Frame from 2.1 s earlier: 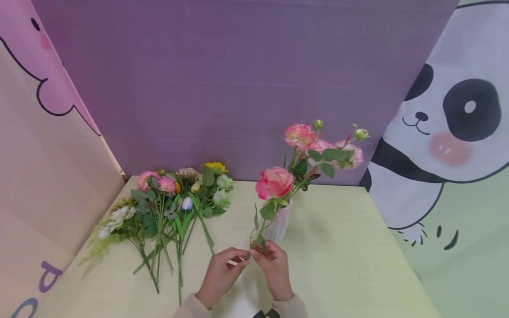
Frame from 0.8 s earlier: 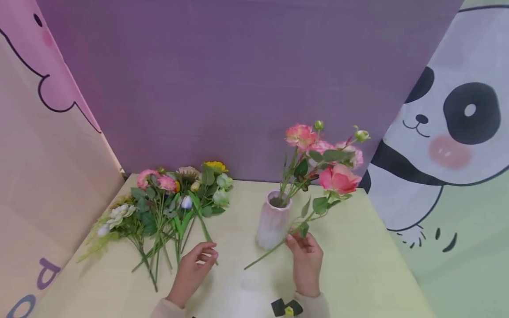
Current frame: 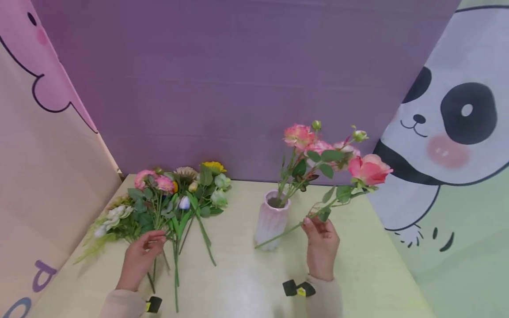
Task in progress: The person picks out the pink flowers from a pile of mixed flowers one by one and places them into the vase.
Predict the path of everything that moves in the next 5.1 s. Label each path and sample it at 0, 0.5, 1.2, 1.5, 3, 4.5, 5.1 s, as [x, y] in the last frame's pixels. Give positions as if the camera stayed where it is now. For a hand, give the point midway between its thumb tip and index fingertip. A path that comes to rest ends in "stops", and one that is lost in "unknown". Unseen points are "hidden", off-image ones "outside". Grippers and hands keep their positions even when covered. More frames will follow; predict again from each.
single coral-pink rose stem: [357, 186] [372, 181] [379, 166] [383, 156] [389, 152] [351, 158] [345, 161]
left hand: [167, 233] [149, 237] [153, 233] [157, 234] [159, 235] [165, 228] [173, 228]
right hand: [310, 215] [319, 206] [324, 194] [325, 187] [327, 181] [303, 191] [297, 194]

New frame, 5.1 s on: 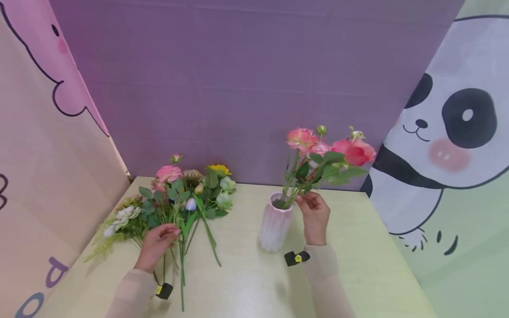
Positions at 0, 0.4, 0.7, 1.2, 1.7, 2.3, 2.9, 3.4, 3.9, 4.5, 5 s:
single coral-pink rose stem: [348, 163] [347, 166] [348, 170] [350, 177] [349, 182] stops
coral-pink peony stem with pink bud: [171, 189] [176, 189] [178, 189] [181, 189] [184, 188] [195, 186] [210, 188] [227, 194] [234, 197] [238, 196] [244, 192]
left hand: [179, 228] [183, 231] [185, 230] [188, 231] [192, 232] [202, 235] [217, 244] [231, 253] [235, 256] [238, 252] [235, 252]
right hand: [300, 195] [299, 198] [298, 200] [298, 203] [297, 220] [278, 236] [246, 241] [233, 239] [236, 240] [238, 241] [240, 236]

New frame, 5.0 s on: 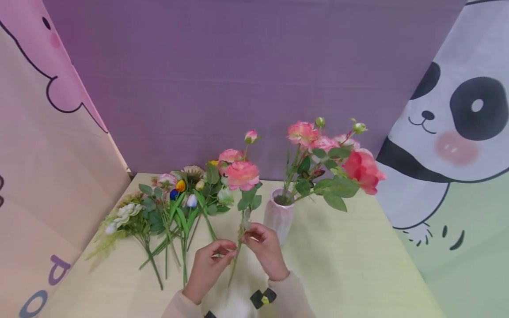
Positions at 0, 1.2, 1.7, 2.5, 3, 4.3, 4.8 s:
coral-pink peony stem with pink bud: [245, 189] [261, 150] [269, 129] [289, 113] [264, 145] [257, 154] [255, 160]
left hand: [237, 249] [215, 250] [210, 250] [211, 249] [211, 249] [184, 229] [168, 221]
right hand: [242, 233] [270, 197] [277, 179] [291, 160] [282, 176] [280, 187] [277, 192]

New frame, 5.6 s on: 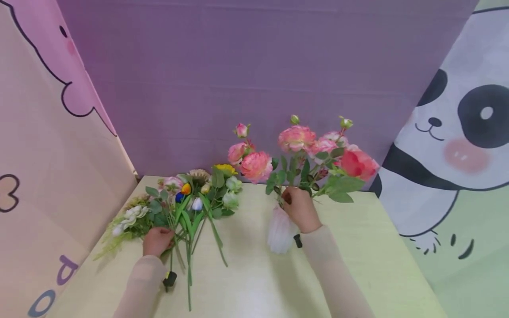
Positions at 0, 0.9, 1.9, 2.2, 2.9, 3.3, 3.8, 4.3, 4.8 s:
pale pink peony stem with green bud: [170, 189] [169, 192] [179, 179] [181, 179] [187, 180] [192, 182] [231, 196] [267, 205] [285, 214]
left hand: [174, 233] [179, 233] [196, 235] [202, 240] [208, 248] [212, 250] [229, 254] [249, 260] [258, 264]
right hand: [284, 200] [290, 201] [277, 242] [271, 245] [260, 255] [256, 257] [253, 258] [255, 254] [259, 256]

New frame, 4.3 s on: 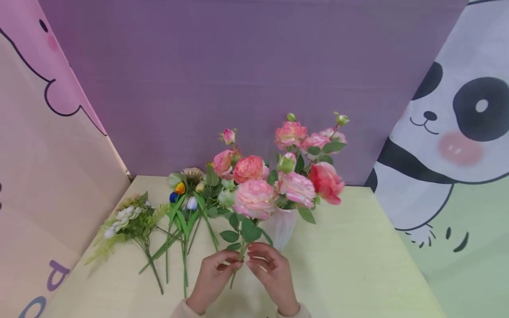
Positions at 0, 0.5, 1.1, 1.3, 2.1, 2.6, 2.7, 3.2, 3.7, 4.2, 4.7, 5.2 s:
pale pink peony stem with green bud: [262, 204] [280, 212] [284, 209] [288, 211] [306, 191] [326, 173] [332, 170] [335, 159] [341, 151] [354, 136] [360, 129] [369, 123]
left hand: [245, 260] [254, 264] [259, 264] [257, 261] [258, 237] [272, 218] [274, 216] [280, 216] [283, 211] stops
right hand: [251, 254] [255, 255] [257, 258] [259, 256] [282, 242] [294, 226] [294, 223] [301, 212] [305, 204] [312, 190] [314, 185] [314, 174]

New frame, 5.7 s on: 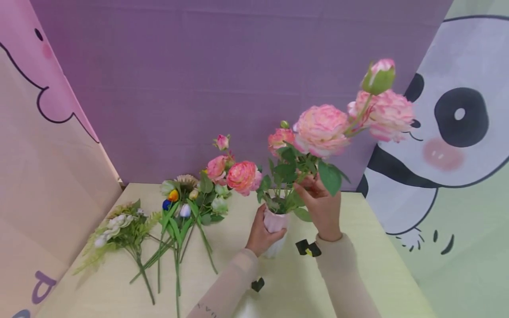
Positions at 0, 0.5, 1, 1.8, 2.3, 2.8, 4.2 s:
pale pink peony stem with green bud: [327, 141] [309, 143] [307, 152] [302, 169] [308, 170] [303, 180] [303, 197]
right hand: [297, 184] [287, 190] [286, 197] [288, 198] [292, 197] [288, 205] [283, 211]

